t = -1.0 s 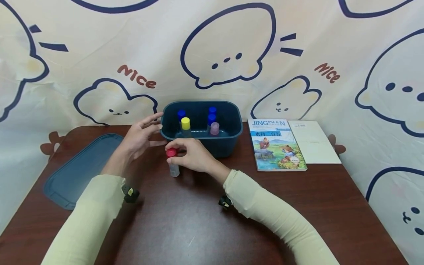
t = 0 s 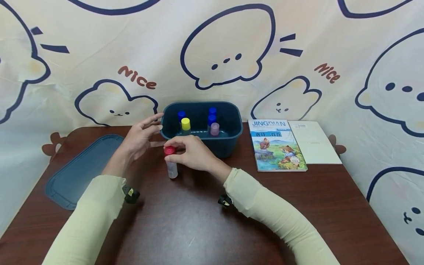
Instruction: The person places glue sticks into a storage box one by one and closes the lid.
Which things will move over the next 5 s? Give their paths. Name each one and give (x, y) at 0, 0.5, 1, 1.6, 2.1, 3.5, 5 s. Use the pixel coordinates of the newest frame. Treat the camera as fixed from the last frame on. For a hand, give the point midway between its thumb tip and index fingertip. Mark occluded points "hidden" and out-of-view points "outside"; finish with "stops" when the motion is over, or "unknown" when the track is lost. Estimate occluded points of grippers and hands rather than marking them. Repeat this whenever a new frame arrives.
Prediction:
red-capped glue stick: (171, 163) (171, 153) (172, 144) (173, 132) (176, 125) (190, 126) (188, 130)
right hand: (161, 152) (164, 140) (166, 129) (173, 119) (178, 112) (182, 117) (178, 127)

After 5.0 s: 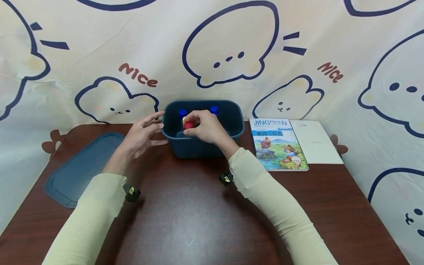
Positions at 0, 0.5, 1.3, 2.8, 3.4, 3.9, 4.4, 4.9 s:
left hand: (160, 117) (160, 117) (160, 118) (160, 118) (154, 118) (142, 119) (126, 122) (111, 130)
right hand: (179, 126) (180, 128) (180, 130) (179, 124) (195, 111) (210, 109) (224, 108) (235, 112)

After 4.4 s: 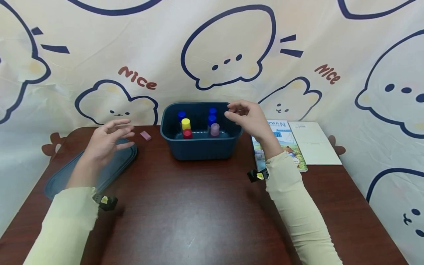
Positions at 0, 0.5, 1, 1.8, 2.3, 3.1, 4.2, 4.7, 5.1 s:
dark blue storage box lid: (90, 170) (90, 170) (90, 170) (90, 170) (90, 170) (90, 170) hidden (101, 161) (102, 158)
left hand: (126, 124) (110, 132) (96, 142) (75, 153) (59, 161) (49, 173) unknown
right hand: (222, 110) (233, 113) (238, 116) (235, 119) stops

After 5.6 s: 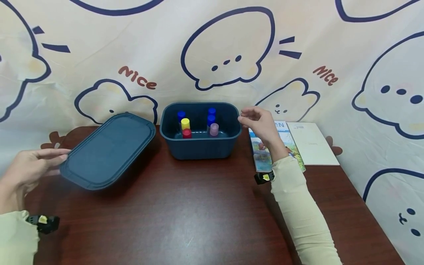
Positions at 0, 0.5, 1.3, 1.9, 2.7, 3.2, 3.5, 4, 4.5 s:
dark blue storage box lid: (109, 150) (109, 143) (116, 137) (131, 134) (139, 133) (142, 121) (148, 117) (151, 102) (162, 88)
left hand: (65, 153) (66, 147) (69, 136) (86, 131) (94, 127) (89, 121) (95, 118) (94, 103) (103, 92)
right hand: (236, 114) (224, 110) (196, 111) (183, 110) (183, 110) (189, 103) (193, 100) (200, 91) (214, 80)

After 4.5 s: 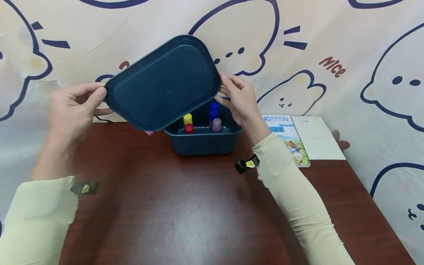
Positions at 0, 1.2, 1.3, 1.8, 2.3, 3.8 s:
dark blue storage box lid: (162, 83) (187, 84) (187, 83) (189, 85) (193, 89) (204, 105)
left hand: (103, 87) (128, 89) (128, 87) (132, 86) (139, 93) (161, 117)
right hand: (215, 74) (233, 75) (235, 75) (236, 77) (235, 81) (240, 89)

